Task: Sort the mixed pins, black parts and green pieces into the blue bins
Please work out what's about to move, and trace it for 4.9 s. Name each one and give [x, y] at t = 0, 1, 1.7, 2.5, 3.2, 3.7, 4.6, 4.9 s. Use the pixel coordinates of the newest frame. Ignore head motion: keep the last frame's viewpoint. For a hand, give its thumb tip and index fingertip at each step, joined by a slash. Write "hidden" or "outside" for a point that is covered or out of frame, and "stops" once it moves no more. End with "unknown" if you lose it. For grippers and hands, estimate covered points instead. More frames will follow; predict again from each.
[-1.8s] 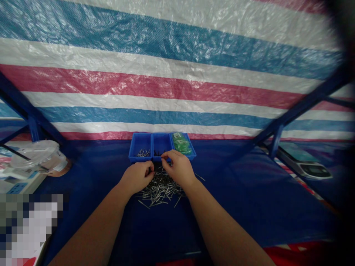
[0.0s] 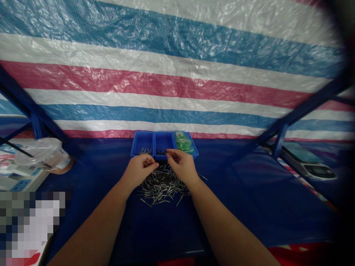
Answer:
left hand: [158, 165]/[154, 165] [156, 167]/[158, 165] [154, 168]/[156, 168] [157, 163]/[158, 164] [159, 164]/[160, 163] [156, 164]/[158, 159] [155, 173]/[159, 171] [156, 172]/[157, 173]

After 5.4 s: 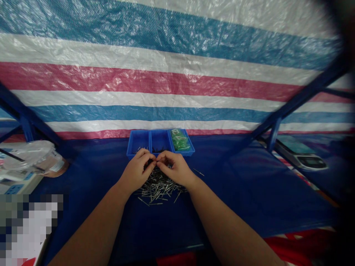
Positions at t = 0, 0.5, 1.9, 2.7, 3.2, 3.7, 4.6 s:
left hand: [155, 162]/[157, 161] [150, 159]/[152, 156] [164, 177]/[167, 176] [136, 152]/[137, 151] [137, 153]/[138, 151] [141, 156]/[144, 155] [152, 163]/[156, 163]
right hand: [158, 164]/[156, 162] [163, 153]/[163, 152] [170, 179]/[169, 179] [178, 163]/[173, 159] [183, 163]/[179, 160] [179, 162]/[178, 164] [179, 165]/[179, 166]

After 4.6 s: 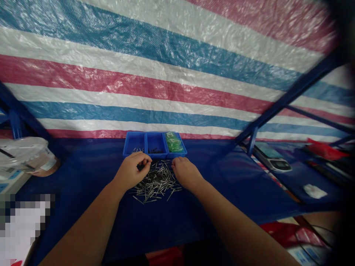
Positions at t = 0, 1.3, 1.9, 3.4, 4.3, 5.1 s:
left hand: [149, 162]/[152, 162] [150, 163]/[152, 162] [151, 159]/[150, 158] [148, 167]/[149, 167] stops
right hand: [173, 165]/[173, 166] [156, 152]/[155, 153] [156, 159]/[152, 156] [158, 158]/[156, 158] [157, 153]/[157, 149] [154, 167]/[151, 166]

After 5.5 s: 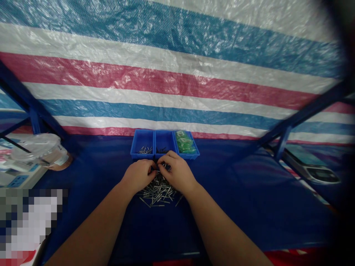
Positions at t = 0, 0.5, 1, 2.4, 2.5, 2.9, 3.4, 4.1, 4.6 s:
right hand: [162, 164]/[158, 163] [167, 151]/[166, 151] [166, 160]/[162, 159] [163, 162]/[161, 162] [162, 163]/[159, 161] [161, 164]/[159, 163] [165, 157]/[163, 157] [171, 154]/[170, 156] [165, 165]/[165, 165]

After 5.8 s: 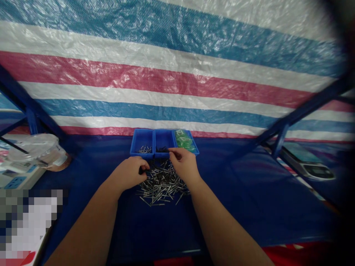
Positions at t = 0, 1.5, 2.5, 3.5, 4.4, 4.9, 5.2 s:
left hand: [144, 173]/[150, 170] [157, 164]/[157, 161] [148, 172]/[152, 171] [156, 172]/[159, 173] [143, 150]/[140, 149] [146, 152]/[145, 150] [160, 163]/[161, 161]
right hand: [171, 153]/[168, 149] [168, 156]/[165, 155] [172, 151]/[169, 150] [171, 154]/[168, 155] [170, 168]/[167, 169] [170, 170]/[166, 170] [163, 164]/[159, 165]

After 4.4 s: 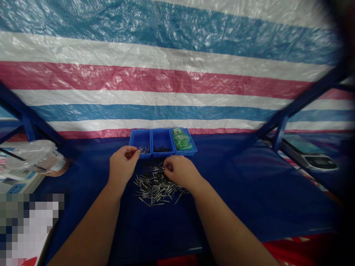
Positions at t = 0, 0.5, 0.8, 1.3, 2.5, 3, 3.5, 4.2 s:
silver metal pin: hidden hidden hidden hidden [161, 166] [149, 151] [144, 151] hidden
left hand: [139, 151]/[137, 150] [143, 152]/[142, 151] [156, 163]/[158, 161] [149, 157]/[150, 157] [157, 167]/[158, 168] [146, 155]/[146, 157] [141, 153]/[140, 154] [155, 163]/[156, 164]
right hand: [168, 168]/[165, 168] [168, 169]/[164, 169] [160, 164]/[156, 165] [164, 161]/[159, 153] [167, 167]/[162, 166] [170, 164]/[167, 162] [173, 170]/[169, 170] [169, 162]/[165, 161]

